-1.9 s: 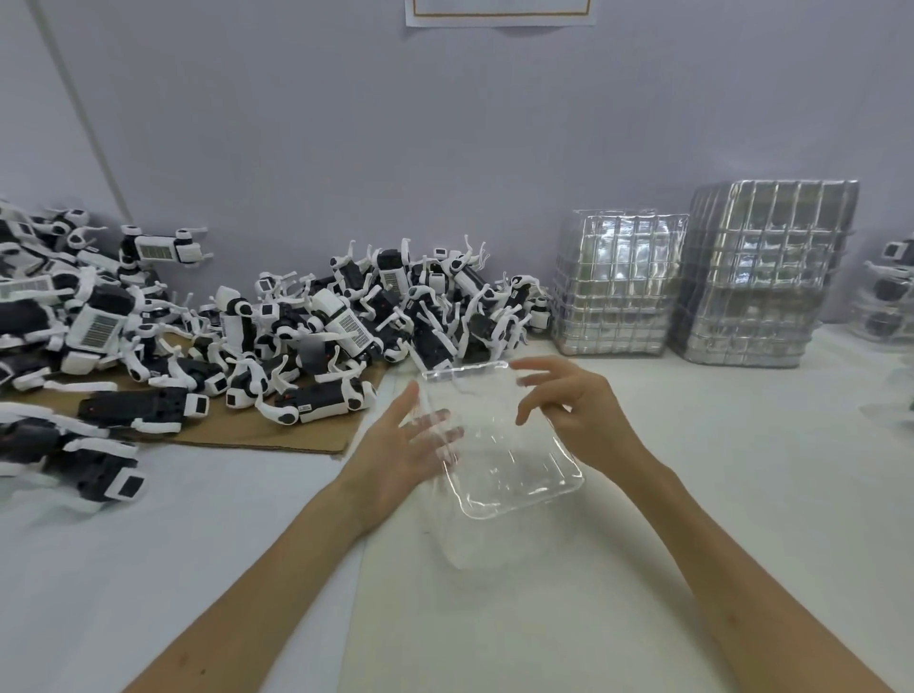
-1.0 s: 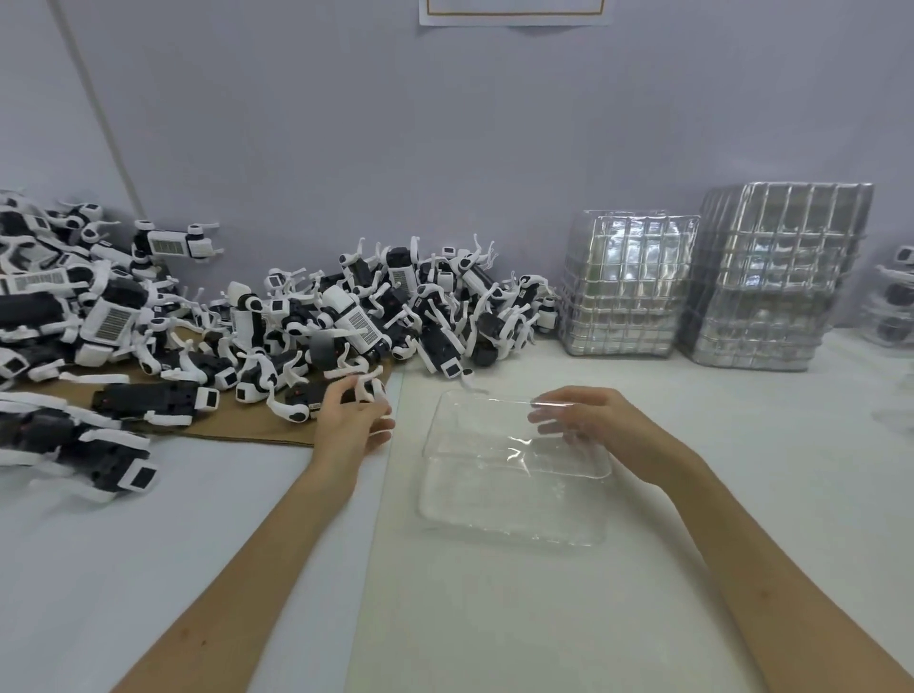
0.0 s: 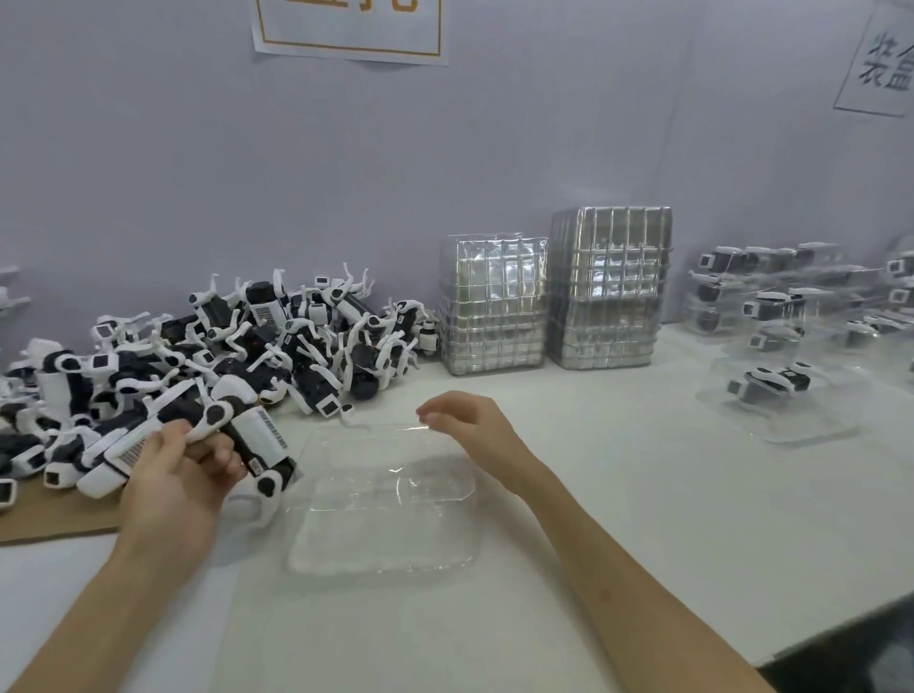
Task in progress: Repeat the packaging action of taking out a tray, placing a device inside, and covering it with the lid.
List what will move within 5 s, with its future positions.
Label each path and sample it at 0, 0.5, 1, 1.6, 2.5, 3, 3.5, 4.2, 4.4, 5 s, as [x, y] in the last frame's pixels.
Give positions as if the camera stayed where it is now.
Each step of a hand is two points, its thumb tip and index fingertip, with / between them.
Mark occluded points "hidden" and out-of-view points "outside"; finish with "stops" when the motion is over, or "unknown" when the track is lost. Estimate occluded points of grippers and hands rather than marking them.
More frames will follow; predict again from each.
clear plastic tray: [383, 496] [374, 501] [374, 501] [374, 501] [384, 495] [377, 488] [352, 419] [347, 427] [343, 423] [313, 432]
black and white robot dog toy: [250, 436] [243, 380] [393, 423] [380, 381] [385, 446] [387, 453] [363, 407] [349, 414] [351, 415] [327, 419]
left hand: [180, 420]/[191, 431] [246, 420]/[248, 419] [348, 489]/[357, 477] [306, 440]/[321, 417] [315, 454]/[327, 434] [318, 454]/[291, 430] [317, 449]/[271, 389] [333, 459]/[282, 409] [311, 441]/[273, 417] [308, 442]/[253, 433]
right hand: [428, 418]/[419, 416] [402, 407]/[399, 393] [368, 440]/[381, 371] [405, 397]/[416, 364] [405, 440]/[399, 421] [431, 391]/[429, 392] [418, 393]/[420, 352] [409, 404]/[428, 362] [405, 401]/[414, 376] [389, 445]/[360, 412]

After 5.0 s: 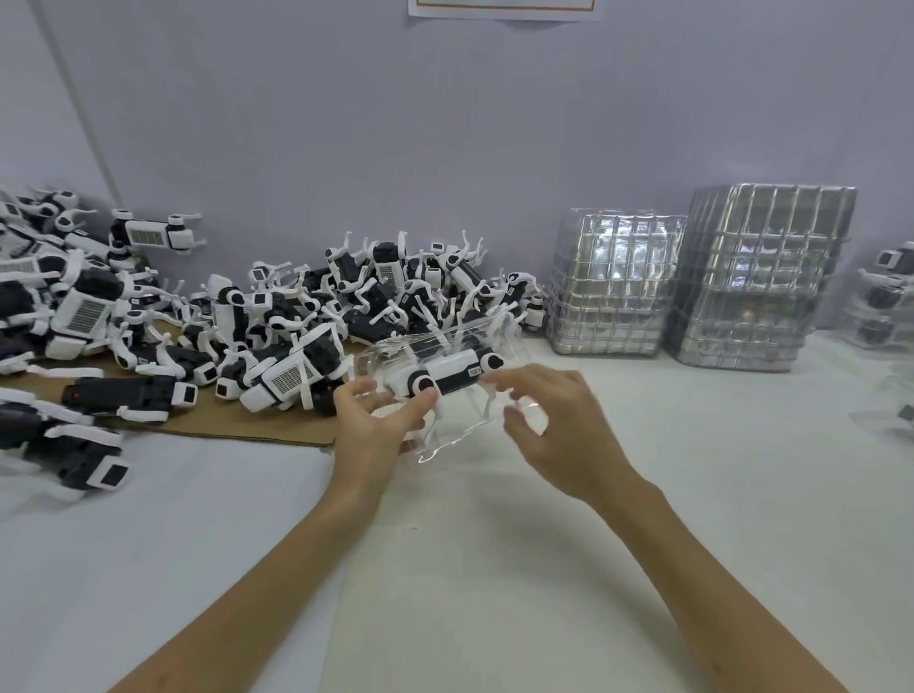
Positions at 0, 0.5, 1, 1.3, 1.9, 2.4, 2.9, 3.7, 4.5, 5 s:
clear plastic tray: [443, 383] [457, 394] [455, 392] [460, 434] [571, 415] [684, 419] stops
black and white robot dog toy: [453, 373] [469, 386] [463, 378] [466, 412] [567, 394] [665, 402] [683, 395] stops
clear plastic tray: hidden hidden hidden hidden hidden hidden hidden [620, 211] [511, 242] [463, 319]
left hand: [433, 392]/[381, 378] [463, 417]/[400, 369] [446, 396]/[377, 360] [402, 385]/[387, 373] [411, 398]/[412, 386] [411, 402]/[409, 389] [436, 425]/[433, 404] [445, 440]/[446, 414] [469, 446]/[471, 431] [481, 431]/[494, 413]
right hand: [506, 407]/[483, 371] [484, 467]/[457, 422] [478, 453]/[453, 416] [481, 428]/[464, 421] [547, 417]/[524, 403] [665, 385]/[650, 394] [561, 261]/[583, 203] [600, 231]/[616, 181] [509, 261]/[544, 201] [444, 364]/[486, 288]

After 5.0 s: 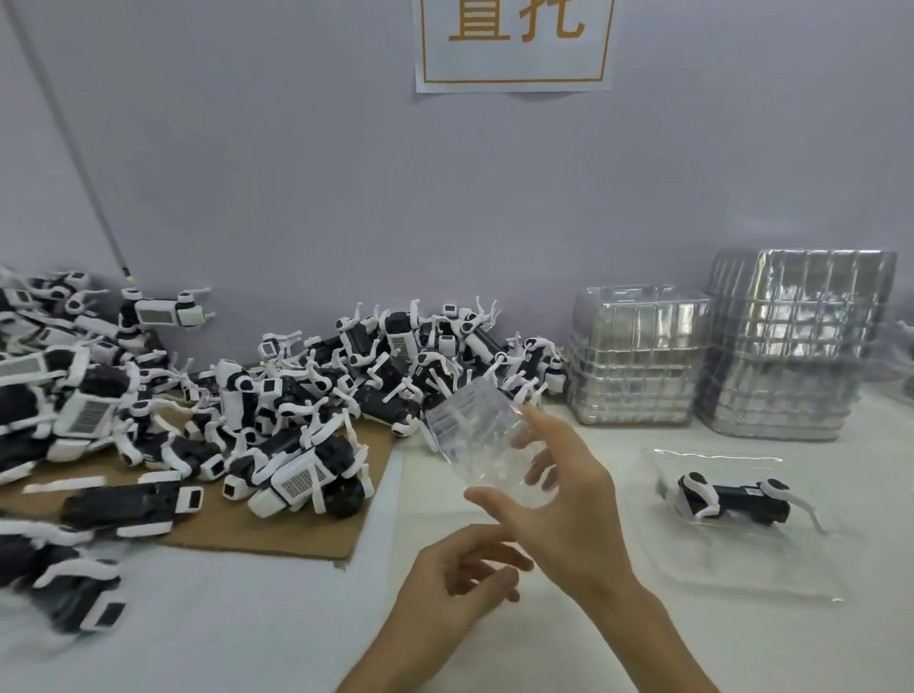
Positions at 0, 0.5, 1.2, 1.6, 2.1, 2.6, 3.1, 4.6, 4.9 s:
clear plastic tray: [488, 440] [449, 452] [437, 487] [412, 456] [424, 473] [440, 509] [430, 490] [478, 522] [473, 575]
clear plastic tray: hidden hidden hidden [542, 411] [663, 271] [660, 281] stops
left hand: [513, 570]/[526, 541] [441, 517]/[453, 508] [457, 515]/[437, 536] [409, 499]/[395, 522] [362, 493]/[370, 483] [367, 512]/[372, 516] [366, 515]/[370, 522] [426, 511]/[410, 469] [405, 529]/[414, 498]
right hand: [469, 494]/[512, 404] [457, 518]/[471, 473] [478, 518]/[474, 506] [575, 454]/[569, 438] [672, 358]/[678, 322] [685, 259]/[679, 224] [498, 517]/[488, 474] [572, 464]/[559, 499] [533, 422]/[539, 412]

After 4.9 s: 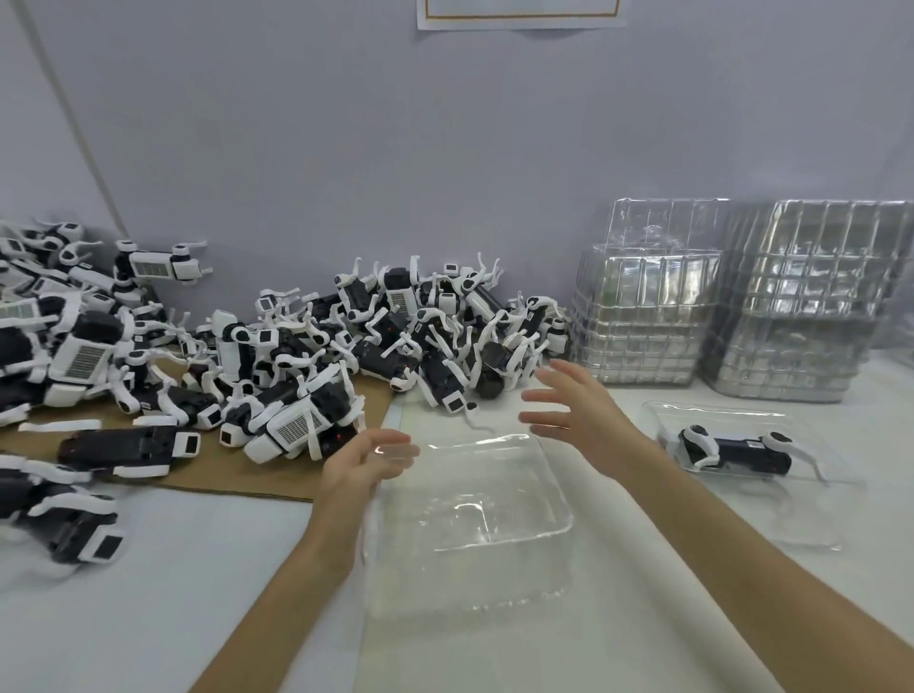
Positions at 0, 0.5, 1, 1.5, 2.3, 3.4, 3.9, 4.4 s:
clear plastic tray: [468, 517] [484, 540] [487, 544] [480, 557] [482, 539] [489, 501] [488, 455] [483, 458]
black and white robot dog toy: [500, 360] [501, 360] [558, 350] [477, 485] [479, 487] [485, 476] [488, 446] [483, 442]
left hand: [401, 472]/[411, 444] [423, 482]/[430, 458] [425, 480]/[434, 459] [415, 473]/[432, 461] [426, 453]/[436, 456] [408, 452]/[422, 446] [453, 456]/[426, 422] [460, 495]/[403, 400]
right hand: [532, 372]/[540, 365] [498, 344]/[503, 351] [585, 392]/[589, 416] [521, 479]/[536, 497] [569, 487]/[513, 445] [531, 446]/[527, 429] [537, 440]/[566, 386] [535, 451]/[563, 397]

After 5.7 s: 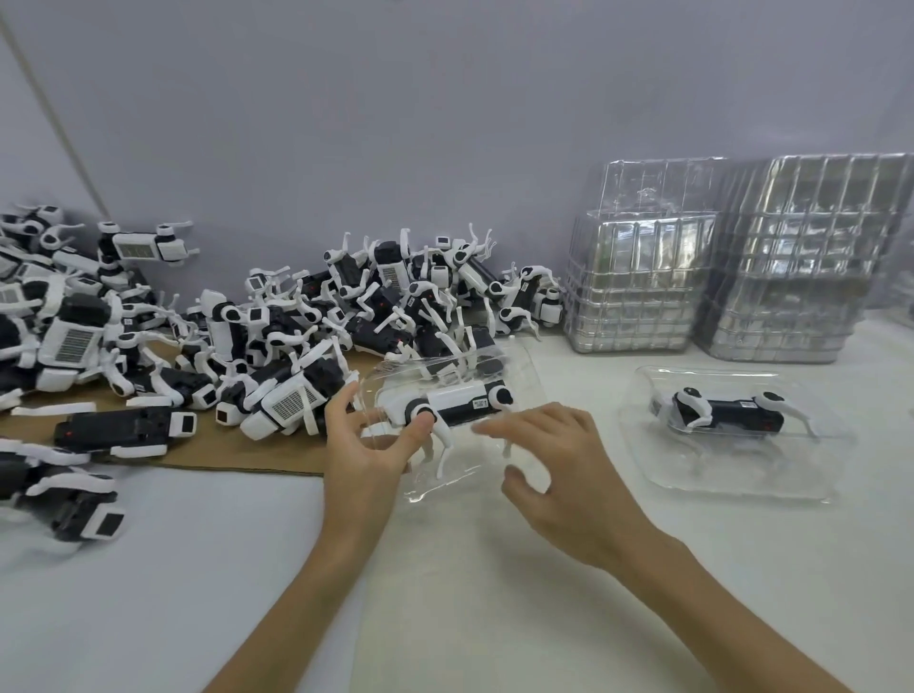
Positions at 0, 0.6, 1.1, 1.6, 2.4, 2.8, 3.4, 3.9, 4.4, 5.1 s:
clear plastic tray: [450, 417] [474, 420] [472, 420] [476, 451] [607, 427] [721, 421] [759, 418] stops
clear plastic tray: [660, 190] [660, 190] [660, 190] [660, 190] [660, 190] [660, 190] [660, 190] [650, 191] [654, 192] [500, 366]
black and white robot dog toy: [457, 406] [481, 415] [476, 406] [482, 430] [615, 408] [738, 395] [756, 395] stops
left hand: [428, 416]/[367, 376] [465, 441]/[385, 365] [455, 431]/[380, 364] [423, 420]/[408, 396] [438, 426]/[466, 421] [446, 431]/[467, 428] [478, 470]/[495, 462] [477, 470]/[493, 461] [476, 468]/[492, 465] [407, 418]/[429, 411]
right hand: [508, 468]/[475, 424] [499, 512]/[465, 469] [486, 496]/[459, 474] [490, 474]/[481, 451] [543, 452]/[510, 436] [649, 397]/[629, 393] [629, 324]/[633, 278] [674, 203]/[688, 167] [677, 206]/[691, 151] [545, 439]/[524, 411]

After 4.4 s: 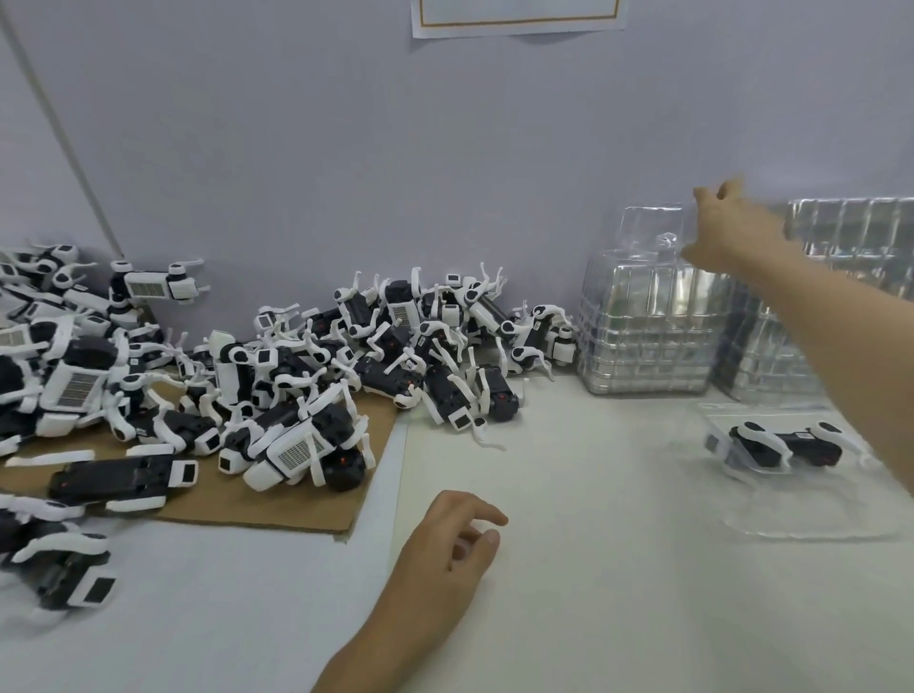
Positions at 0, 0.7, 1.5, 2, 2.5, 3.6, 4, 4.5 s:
clear plastic tray: [671, 236] [524, 426] [528, 535] [482, 483] [554, 438] [558, 521] [572, 535] [572, 535]
black and white robot dog toy: [300, 446] [300, 446] [300, 446] [300, 446] [300, 446] [296, 453] [408, 432] [581, 450]
left hand: [494, 529]/[512, 526] [420, 472]/[442, 463] [463, 488]/[465, 493] [467, 514]/[446, 512] [371, 444]/[353, 436] [318, 473]/[282, 450] [404, 461]/[368, 424] [448, 486]/[452, 438]
right hand: [694, 248]/[705, 195] [568, 498]/[546, 468] [610, 497]/[562, 489] [567, 488]/[568, 463] [653, 464]/[646, 423] [627, 471]/[619, 439] [606, 469]/[640, 398] [594, 475]/[619, 421]

